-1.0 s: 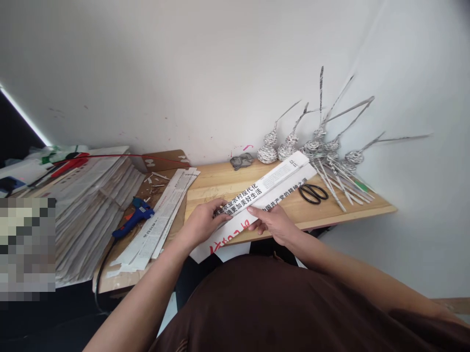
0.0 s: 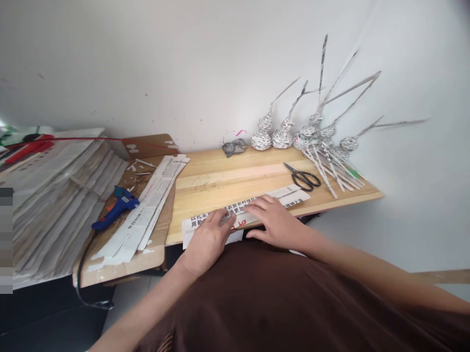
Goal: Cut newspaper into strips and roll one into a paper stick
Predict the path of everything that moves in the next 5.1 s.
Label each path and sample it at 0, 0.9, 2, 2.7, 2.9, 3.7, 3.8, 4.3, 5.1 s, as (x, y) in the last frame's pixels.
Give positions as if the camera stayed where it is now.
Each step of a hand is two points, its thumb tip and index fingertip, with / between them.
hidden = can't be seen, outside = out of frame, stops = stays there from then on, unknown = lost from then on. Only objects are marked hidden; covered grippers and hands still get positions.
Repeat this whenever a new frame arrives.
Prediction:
folded newspaper strip with red lettering: (245, 212) (239, 206) (234, 209) (237, 210) (236, 212) (239, 211) (239, 212) (235, 219) (235, 211)
left hand: (229, 228)/(237, 217) (202, 215)/(199, 215) (190, 223)/(201, 214) (227, 241)/(214, 208) (225, 242)/(217, 209) (236, 240)/(236, 211) (236, 240)/(236, 212) (227, 227)/(218, 213) (185, 216)/(178, 203)
right hand: (248, 233)/(244, 216) (265, 196)/(278, 199) (273, 187)/(279, 189) (277, 191)/(283, 194) (277, 192)/(285, 196) (286, 187)/(288, 190) (276, 195)/(274, 197) (242, 220)/(242, 213) (248, 213)/(248, 215)

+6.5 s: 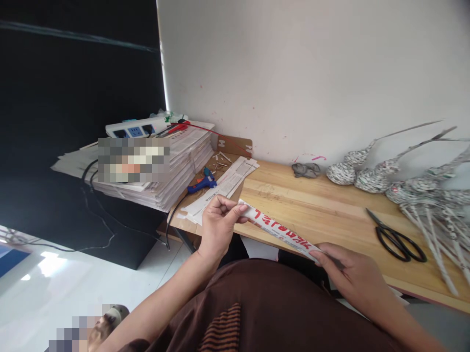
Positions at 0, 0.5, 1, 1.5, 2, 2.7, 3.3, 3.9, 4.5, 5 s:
folded newspaper strip with red lettering: (303, 245) (303, 246) (304, 248) (302, 250) (296, 256) (303, 246) (306, 230) (305, 231) (303, 230) (301, 228)
left hand: (246, 204)/(235, 207) (245, 204)/(235, 202) (247, 208)/(238, 207) (243, 208)/(236, 212) (236, 211)/(228, 214) (244, 213)/(237, 202) (274, 227)/(285, 218) (279, 255)/(280, 224) (257, 252)/(264, 226) (285, 261)/(294, 228)
right hand: (315, 253)/(312, 259) (313, 254)/(315, 266) (315, 254)/(315, 264) (314, 256)/(319, 269) (307, 258)/(316, 271) (311, 246)/(323, 259) (307, 232)/(316, 237) (303, 226)/(315, 236) (303, 222)/(315, 235) (302, 222)/(309, 222)

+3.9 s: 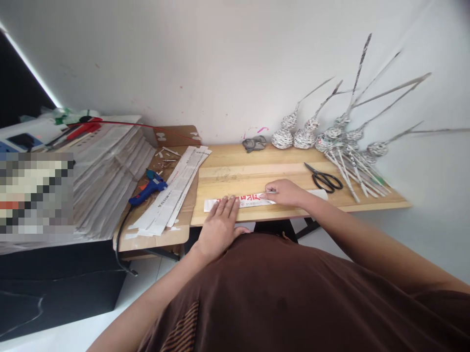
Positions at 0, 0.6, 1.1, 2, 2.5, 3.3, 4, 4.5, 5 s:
left hand: (246, 229)/(240, 201) (227, 234)/(227, 209) (253, 231)/(253, 200) (244, 225)/(248, 201) (247, 225)/(249, 201) (229, 228)/(218, 199) (237, 229)/(228, 201) (243, 213)/(243, 199) (255, 223)/(246, 199)
right hand: (260, 195)/(272, 199) (259, 192)/(272, 199) (258, 192)/(265, 189) (290, 217)/(287, 191) (284, 226)/(295, 194) (305, 220)/(310, 195) (282, 219)/(276, 200) (279, 218)/(281, 192) (256, 221)/(252, 199)

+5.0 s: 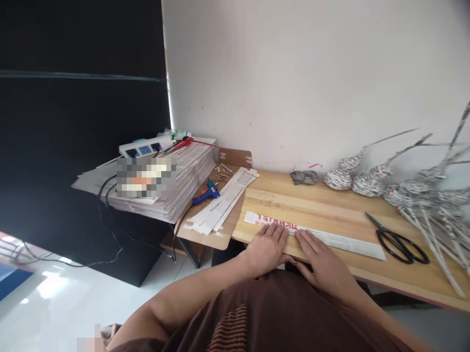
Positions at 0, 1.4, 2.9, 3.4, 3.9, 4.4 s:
folded newspaper strip with red lettering: (300, 232) (301, 230) (297, 217) (297, 208) (303, 224) (307, 218)
black scissors: (394, 241) (394, 241) (391, 236) (377, 234) (349, 216) (345, 214)
left hand: (294, 260)/(288, 230) (286, 258)/(284, 229) (267, 223)/(263, 218) (284, 229)/(279, 215) (283, 245)/(280, 225) (276, 247)/(276, 230)
right hand: (295, 259)/(295, 232) (309, 264)/(309, 237) (407, 250)/(408, 239) (384, 241)/(384, 247) (331, 205)/(330, 213) (337, 199)/(330, 208)

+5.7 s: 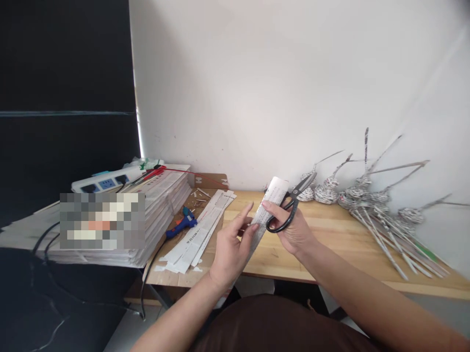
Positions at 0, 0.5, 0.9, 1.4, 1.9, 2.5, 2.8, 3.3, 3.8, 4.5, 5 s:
folded newspaper strip with red lettering: (255, 235) (258, 236) (258, 238) (255, 240) (247, 240) (257, 251) (265, 262) (270, 255) (267, 246) (271, 238) (275, 232)
black scissors: (289, 202) (290, 208) (290, 212) (289, 218) (300, 234) (317, 239) stops
left hand: (256, 226)/(256, 208) (255, 229)/(260, 212) (255, 230)/(261, 215) (253, 231)/(256, 218) (244, 232)/(250, 222) (254, 242)/(256, 230) (263, 250)/(261, 237) (273, 257)/(264, 266) (258, 269)/(246, 270) (259, 270)/(250, 278) (255, 270)/(247, 279)
right hand: (265, 203)/(269, 206) (264, 209)/(267, 210) (264, 211)/(268, 215) (264, 216)/(262, 216) (297, 239)/(308, 241) (282, 251)/(274, 242) (265, 243)/(274, 250) (274, 230)/(287, 244) (290, 199)/(299, 207) (312, 178)/(304, 201) (316, 169)/(310, 188)

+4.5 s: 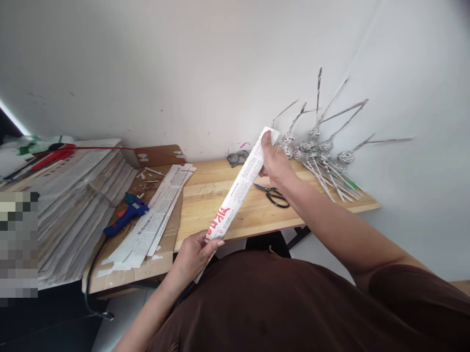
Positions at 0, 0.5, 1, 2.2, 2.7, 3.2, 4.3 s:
folded newspaper strip with red lettering: (230, 205) (233, 199) (181, 191) (198, 192) (204, 192) (205, 174) (214, 180)
black scissors: (272, 195) (272, 195) (271, 192) (277, 187) (324, 204) (269, 228) (271, 221)
left hand: (222, 239)/(215, 247) (218, 240)/(213, 249) (182, 213)/(191, 215) (204, 213)/(206, 209) (216, 209)/(215, 207) (219, 183)/(222, 181) (229, 192)/(234, 190)
right hand: (265, 131)/(260, 160) (268, 119)/(265, 144) (269, 211)/(269, 212) (269, 198)/(273, 193) (322, 219)/(327, 220) (270, 223)/(264, 249) (271, 206)/(257, 240)

